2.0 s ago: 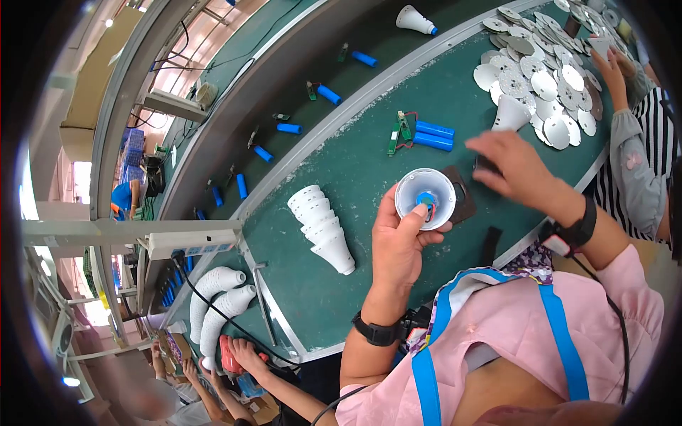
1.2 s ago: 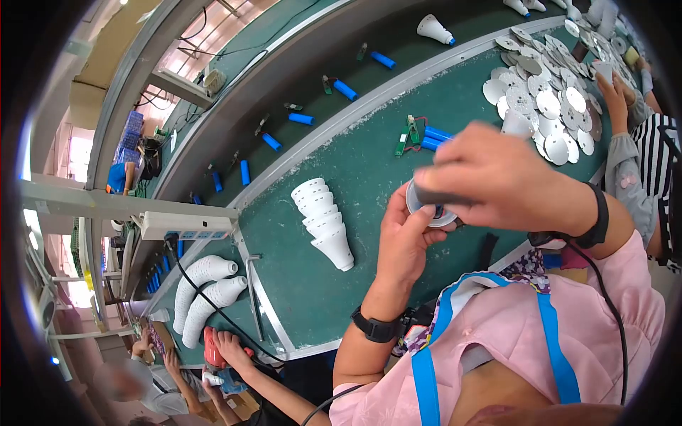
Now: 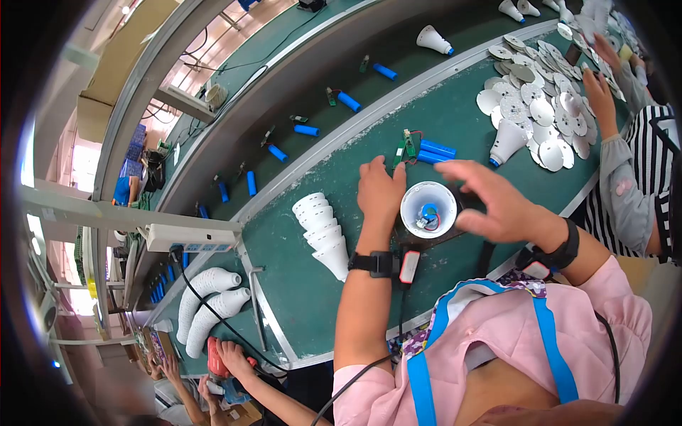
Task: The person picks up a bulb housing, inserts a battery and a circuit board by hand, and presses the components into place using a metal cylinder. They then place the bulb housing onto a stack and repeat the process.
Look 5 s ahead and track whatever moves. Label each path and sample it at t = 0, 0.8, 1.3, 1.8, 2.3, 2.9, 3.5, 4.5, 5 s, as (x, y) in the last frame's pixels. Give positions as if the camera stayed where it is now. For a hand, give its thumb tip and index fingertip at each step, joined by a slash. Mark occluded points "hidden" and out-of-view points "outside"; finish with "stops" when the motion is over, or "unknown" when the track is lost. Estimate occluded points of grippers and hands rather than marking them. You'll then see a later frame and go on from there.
white bulb housing: (428, 210) (481, 129) (456, 124) stops
white bulb housing: (332, 259) (332, 259) (332, 259) (330, 264) (392, 285) (419, 273) (423, 275) (416, 266) (405, 259)
blue battery with circuit board: (428, 214) (484, 135) (474, 146) stops
blue battery with circuit board: (429, 158) (393, 210) (404, 233) (420, 262) (447, 289) (468, 282) (466, 283) (460, 282) (444, 266)
left hand: (399, 169)/(379, 159) (372, 222)/(366, 221) (422, 256)/(412, 248) (347, 270)/(319, 266) (386, 304)/(369, 283) (414, 290)/(398, 265) (420, 294)/(406, 266) (394, 281)/(390, 263) (380, 274)/(382, 260)
right hand: (455, 219)/(445, 170) (480, 147)/(494, 107) (416, 248)/(415, 235) (427, 254)/(417, 250) (420, 274)/(411, 276) (429, 276)/(425, 280) (436, 272)/(432, 282) (431, 273)/(425, 275) (443, 266)/(444, 255)

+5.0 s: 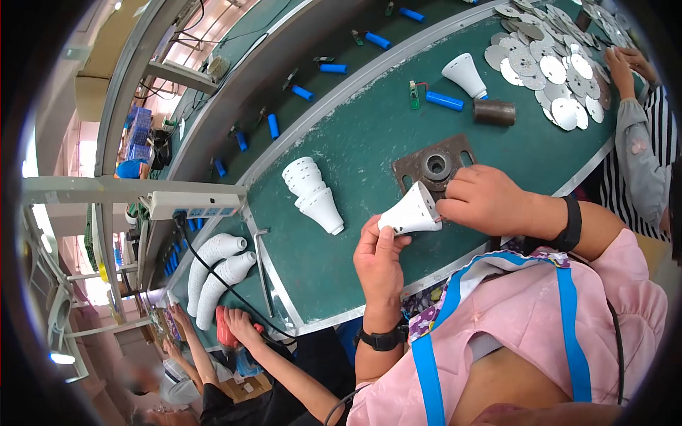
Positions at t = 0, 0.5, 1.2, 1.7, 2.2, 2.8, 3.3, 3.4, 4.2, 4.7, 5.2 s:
dark metal cylinder: (494, 113) (494, 113) (494, 113) (494, 113) (494, 113) (491, 112) (462, 138) (449, 143) (442, 140) (493, 125) (506, 122)
white bulb housing: (412, 211) (408, 198) (438, 178) (423, 170) (423, 161) (433, 163) (431, 164) (431, 161) (433, 165) (435, 158) (430, 162)
blue battery with circuit board: (453, 213) (428, 188) (434, 174) (427, 176) (430, 173) (434, 170) (439, 176) (439, 176) (435, 166) stops
left hand: (385, 227)/(388, 213) (383, 220)/(387, 205) (435, 190)/(423, 157) (442, 179)/(427, 158) (427, 162)/(428, 141) (430, 163)/(424, 141) (431, 160)/(426, 139) (429, 159)/(425, 137) (434, 164)/(430, 142) (405, 166)/(414, 144) (394, 163)/(397, 152)
right hand: (453, 219)/(454, 206) (453, 211)/(450, 201) (454, 168)/(446, 155) (452, 159)/(444, 147) (451, 166)/(438, 149) (498, 129)/(487, 99) (468, 142)/(435, 104) (466, 150)/(426, 121) (449, 155)/(419, 123) (499, 145)/(481, 102) (442, 187)/(422, 122)

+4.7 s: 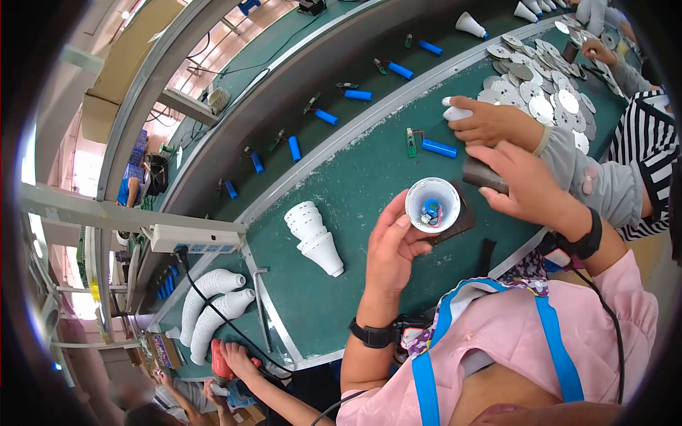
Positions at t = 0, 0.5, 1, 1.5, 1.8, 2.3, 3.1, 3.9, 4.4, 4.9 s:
dark metal cylinder: (485, 175) (496, 166) stops
white bulb housing: (432, 206) (426, 211) (505, 99) (484, 129) stops
white bulb housing: (322, 253) (322, 253) (322, 253) (322, 253) (322, 253) (322, 253) (322, 253) (322, 253) (321, 260) (369, 270)
white bulb housing: (312, 239) (312, 239) (312, 239) (312, 239) (312, 239) (312, 239) (312, 239) (312, 239) (313, 240) (349, 239)
blue battery with circuit board: (430, 211) (428, 213) (512, 96) (510, 117) (508, 129) (504, 150) stops
blue battery with circuit board: (400, 70) (400, 70) (400, 70) (402, 58) (408, 102) (431, 259) (423, 248) (418, 283) (439, 254) (423, 274)
left hand: (406, 217)/(413, 195) (393, 210)/(395, 199) (390, 206)/(391, 198) (385, 209)/(388, 202) (371, 184)/(380, 176) (391, 231)/(405, 234) (425, 255)/(423, 253) (398, 279)/(405, 279) (336, 269)/(308, 266) (361, 291)/(355, 278)
right hand: (490, 194)/(475, 156) (439, 235)/(423, 177) (501, 104)/(506, 72) (408, 76)/(415, 67) (418, 120)/(418, 113) (447, 273)/(442, 253) (430, 252)/(427, 242) (436, 281)/(429, 278) (436, 244)/(428, 248) (417, 260)/(408, 265)

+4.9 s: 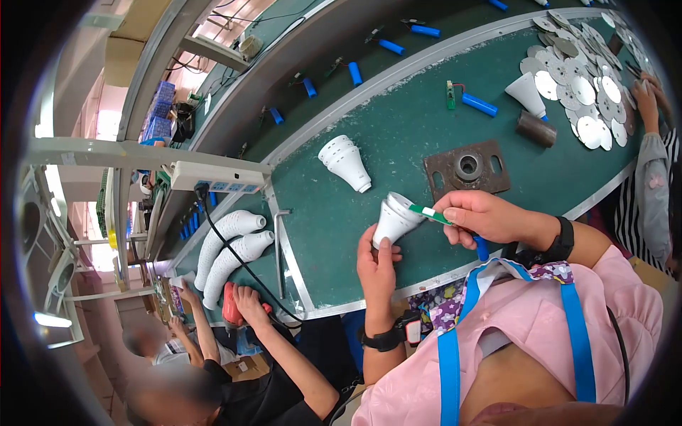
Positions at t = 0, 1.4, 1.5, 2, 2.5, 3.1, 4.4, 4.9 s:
white bulb housing: (395, 219) (451, 225) (455, 224) (454, 223) (444, 212) (437, 202) (458, 168) (460, 163)
blue battery with circuit board: (453, 227) (497, 241) (498, 242) (494, 240) hidden hidden (469, 166) (471, 160)
left hand: (384, 240)/(379, 226) (449, 247)/(433, 218) (452, 247)/(437, 217) (452, 246)/(437, 214) (419, 226)/(417, 208) (409, 218)/(413, 204) (471, 180)/(461, 157) (466, 160)/(465, 139)
right hand: (448, 212)/(437, 217) (462, 219)/(461, 234) (462, 217)/(460, 231) (471, 216)/(463, 230) (461, 225)/(447, 216) (484, 199)/(486, 192) (487, 160)/(480, 153) (487, 168)/(474, 153)

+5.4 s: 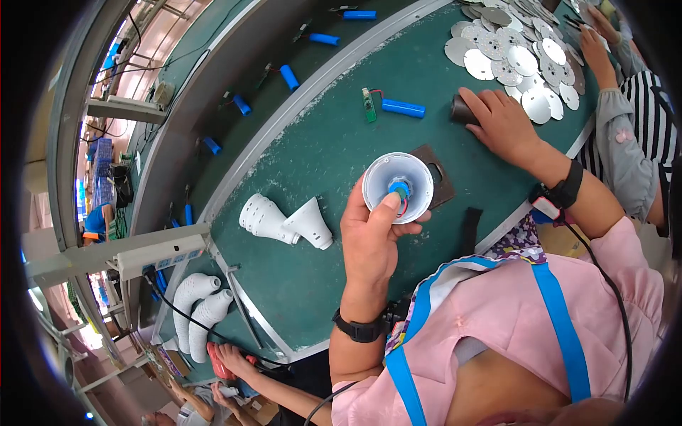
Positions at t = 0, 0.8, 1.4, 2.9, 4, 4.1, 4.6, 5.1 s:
dark metal cylinder: (469, 111) (416, 180) (412, 187) (471, 150) stops
white bulb housing: (397, 189) (399, 193) (396, 185) (487, 72) (470, 52) stops
white bulb housing: (310, 223) (310, 223) (310, 223) (310, 223) (310, 223) (310, 223) (310, 218) (392, 240)
blue battery with circuit board: (400, 192) (398, 193) (397, 194) (464, 87) (456, 74) stops
blue battery with circuit board: (400, 108) (400, 108) (400, 108) (405, 105) (374, 294) (381, 299) (406, 234) (460, 250)
left hand: (394, 195)/(389, 165) (371, 195)/(389, 166) (362, 196)/(392, 168) (385, 98)/(362, 106) (379, 283)/(362, 274) (382, 297)/(362, 282) (331, 237)/(306, 242) (377, 270)/(355, 246)
right hand: (472, 124)/(465, 90) (431, 199)/(385, 180) (433, 208)/(377, 188) (482, 69)/(496, 37) (401, 283)/(395, 282) (406, 288)/(397, 285) (409, 223)/(400, 220) (411, 232)/(405, 233)

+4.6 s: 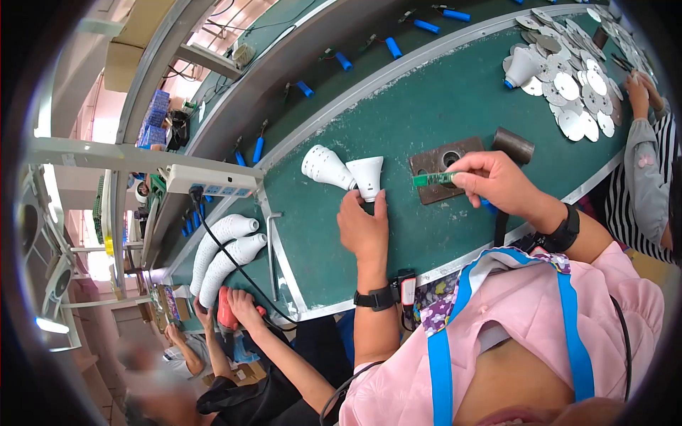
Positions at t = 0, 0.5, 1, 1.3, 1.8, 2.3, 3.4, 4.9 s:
white bulb housing: (367, 177) (439, 199) (450, 205) (454, 205) (445, 196) (450, 190) (460, 156) (437, 154)
blue battery with circuit board: (453, 183) (495, 208) (497, 218) (500, 218) hidden hidden (487, 144) hidden
left hand: (382, 196)/(358, 197) (420, 221)/(406, 196) (438, 225)/(425, 195) (443, 227)/(431, 195) (416, 212)/(401, 179) (408, 203)/(407, 188) (445, 173)/(439, 144) (444, 149)/(444, 138)
right hand: (456, 180)/(448, 179) (456, 190)/(450, 194) (460, 203)/(451, 210) (467, 205)/(457, 212) (464, 213)/(449, 204) (467, 219)/(467, 202) (477, 159)/(470, 144) (464, 158)/(465, 150)

